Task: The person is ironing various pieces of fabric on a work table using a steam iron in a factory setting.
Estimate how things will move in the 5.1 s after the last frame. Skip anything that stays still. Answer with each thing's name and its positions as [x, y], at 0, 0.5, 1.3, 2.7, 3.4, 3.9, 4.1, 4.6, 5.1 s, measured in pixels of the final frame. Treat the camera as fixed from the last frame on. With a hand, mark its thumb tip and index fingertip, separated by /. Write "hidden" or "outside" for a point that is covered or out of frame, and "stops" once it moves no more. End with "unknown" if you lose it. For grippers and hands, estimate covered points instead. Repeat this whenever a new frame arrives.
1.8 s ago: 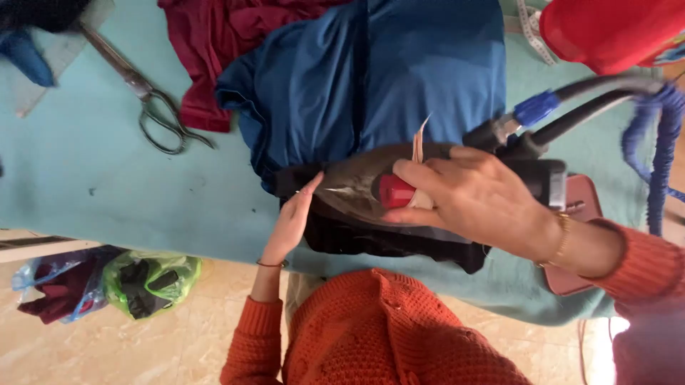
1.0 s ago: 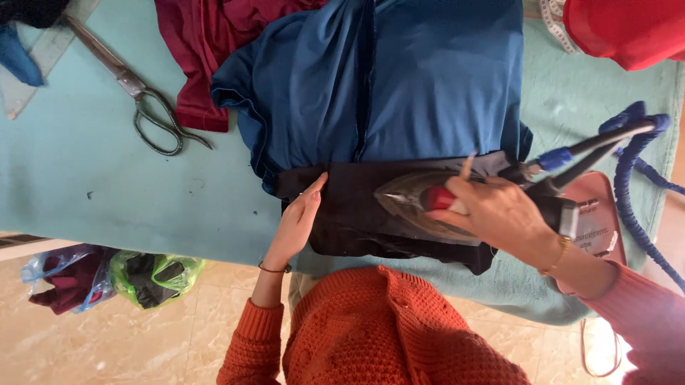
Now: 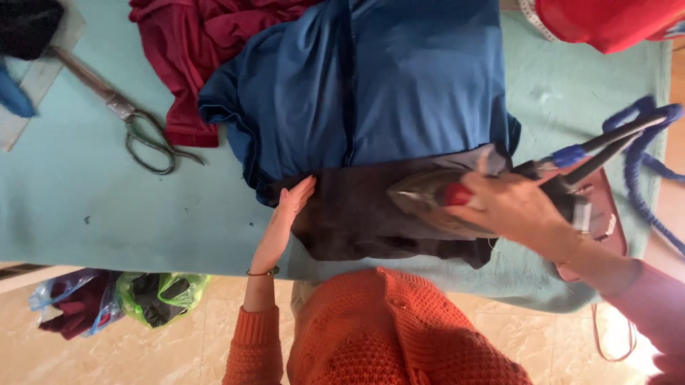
steam iron with red handle: [471, 199] [429, 198] [526, 211] [636, 230] stops
blue velvet garment: [364, 91] [364, 91] [364, 91] [364, 91] [370, 96] [368, 95] [366, 94] [361, 87] [370, 74]
dark grey pressing cloth: [369, 201] [350, 205] [401, 201] [574, 167] [578, 115] stops
left hand: [284, 192]/[312, 176] [290, 192]/[312, 176] [310, 196]/[314, 177] [360, 234]/[361, 220] [325, 197]/[334, 187] [383, 204]/[373, 184] [377, 193]/[368, 180] [364, 174]/[358, 171] [334, 128]/[330, 113]
right hand: [449, 211]/[470, 187] [398, 217]/[417, 182] [513, 202]/[530, 189] [653, 171]/[664, 191] [489, 172]/[489, 154] [519, 100]/[514, 94] [500, 62]/[496, 67] [502, 31]/[498, 34] [506, 48]/[498, 47]

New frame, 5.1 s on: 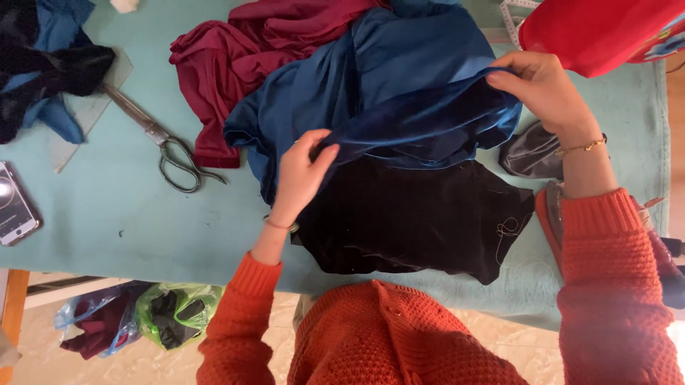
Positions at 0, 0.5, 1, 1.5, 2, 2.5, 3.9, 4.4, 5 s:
blue velvet garment: [369, 102] [370, 99] [364, 97] [374, 125] [368, 126] [367, 121] [360, 120] stops
dark grey pressing cloth: [533, 153] [533, 153] [533, 153] [533, 153] [533, 153] [533, 153] [437, 316] [390, 310] [426, 207]
left hand: [338, 148]/[334, 135] [400, 111]/[408, 96] [230, 46]/[229, 36] [318, 197]/[323, 202] [311, 202]/[327, 200] [376, 225]/[375, 197] [435, 348]/[450, 274] [336, 279]/[343, 273] [324, 204]/[319, 201]
right hand: [486, 77]/[480, 76] [461, 119]/[458, 108] [485, 113]/[487, 93] [555, 159]/[550, 140] [548, 174]/[536, 154] [531, 179]/[535, 156] [459, 327]/[460, 319] [434, 317]/[438, 310] [517, 174]/[517, 168]

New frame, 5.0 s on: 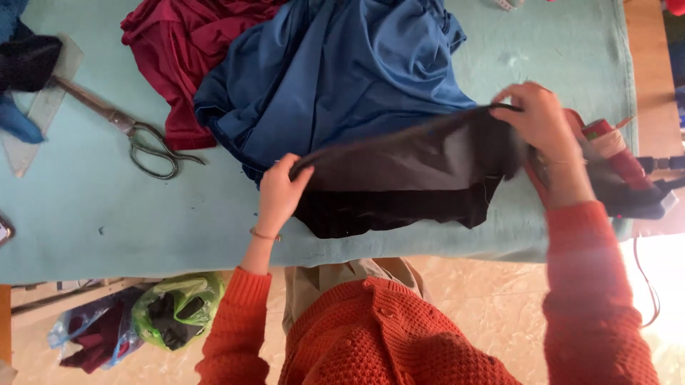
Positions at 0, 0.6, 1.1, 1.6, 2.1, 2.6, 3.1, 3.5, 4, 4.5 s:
steam iron with red handle: [605, 171] [582, 169] [553, 184] [345, 166] [478, 144] [359, 151] [450, 132] [489, 145] [581, 171] [596, 153]
dark grey pressing cloth: [412, 158] [417, 138] [389, 142] [427, 69] [427, 69] [427, 69] [427, 69] [427, 69] [427, 69] [495, 84]
left hand: [310, 170]/[304, 168] [317, 175]/[307, 162] [363, 189]/[348, 158] [264, 187]/[264, 160] [274, 182]/[277, 159] [263, 179]/[263, 152] [277, 167]/[285, 145] [311, 162]/[313, 150] [320, 159]/[316, 151] [471, 225]/[478, 213]
right hand: [496, 115]/[495, 108] [580, 153]/[613, 124] [563, 164]/[563, 127] [323, 179]/[333, 153] [470, 152]/[481, 127] [323, 177]/[344, 152] [423, 157]/[443, 132] [482, 158]/[498, 139] [595, 144]/[603, 154] [478, 201]/[459, 170]

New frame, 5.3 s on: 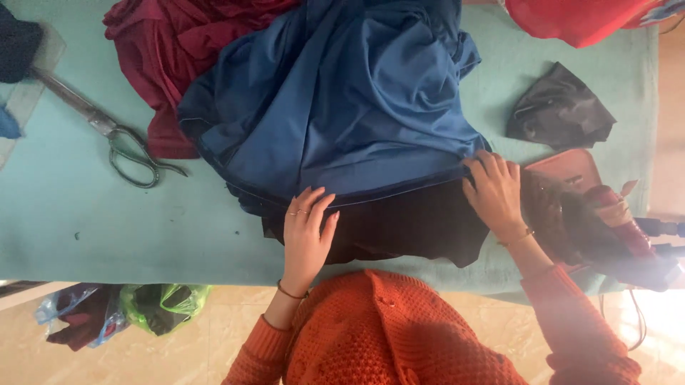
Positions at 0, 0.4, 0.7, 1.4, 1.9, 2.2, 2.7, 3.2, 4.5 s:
blue velvet garment: [337, 107] [337, 107] [324, 107] [327, 94] [328, 88] [326, 82] [332, 86] [342, 110] [329, 93]
left hand: [338, 213]/[335, 195] [389, 204]/[383, 176] [377, 163]/[373, 157] [206, 144]/[218, 150] [225, 149]/[203, 167] [215, 132]/[214, 143] [218, 167]/[221, 166] [275, 208]/[281, 201] [513, 185]/[525, 182]
right hand: [468, 180]/[469, 162] [491, 134]/[490, 128] [419, 98]/[413, 97] [420, 159]/[437, 159] [473, 113]/[469, 106] [510, 59]/[523, 46] [523, 93]/[517, 94] [477, 164]/[475, 161] outside

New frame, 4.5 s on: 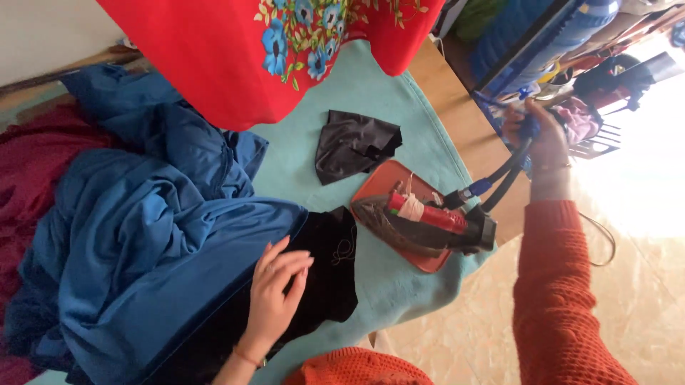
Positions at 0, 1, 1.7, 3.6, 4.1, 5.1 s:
dark grey pressing cloth: [355, 144] [355, 144] [355, 144] outside [305, 325] [344, 304]
blue fabric-covered iron hose: [524, 123] [475, 177] [450, 193] [361, 145] stops
left hand: [306, 269]/[314, 261] [476, 166]/[479, 154] [382, 320]/[413, 236] outside [203, 383]/[206, 367] [257, 351]/[260, 350]
right hand: [529, 98]/[517, 100] [484, 134]/[486, 90] [375, 63]/[378, 62] [315, 369]/[332, 361] [294, 269]/[293, 251] [398, 281]/[403, 269]

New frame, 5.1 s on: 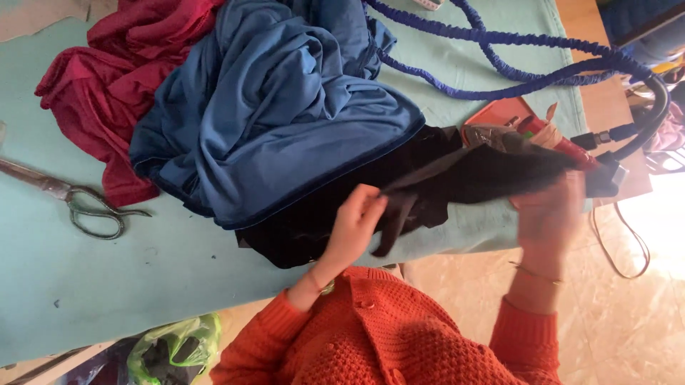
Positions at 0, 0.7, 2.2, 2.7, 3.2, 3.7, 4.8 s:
steam iron with red handle: [541, 150] [541, 150] [541, 150] [541, 150] [527, 157] [369, 175] [323, 185]
dark grey pressing cloth: [471, 182] [334, 212] [332, 185] [341, 181] [330, 181] [259, 200] [259, 200]
left hand: [382, 201]/[382, 203] [317, 241]/[307, 233] [295, 253]/[281, 258] [339, 208]/[314, 171] [292, 204]/[258, 179] [252, 215]/[232, 197] [226, 236]/[200, 229]
right hand: [522, 177]/[539, 163] [413, 196]/[414, 183] [451, 164]/[442, 143] [383, 183]/[374, 145] [531, 144]/[551, 147] [357, 189]/[349, 152] [295, 211]/[297, 176]

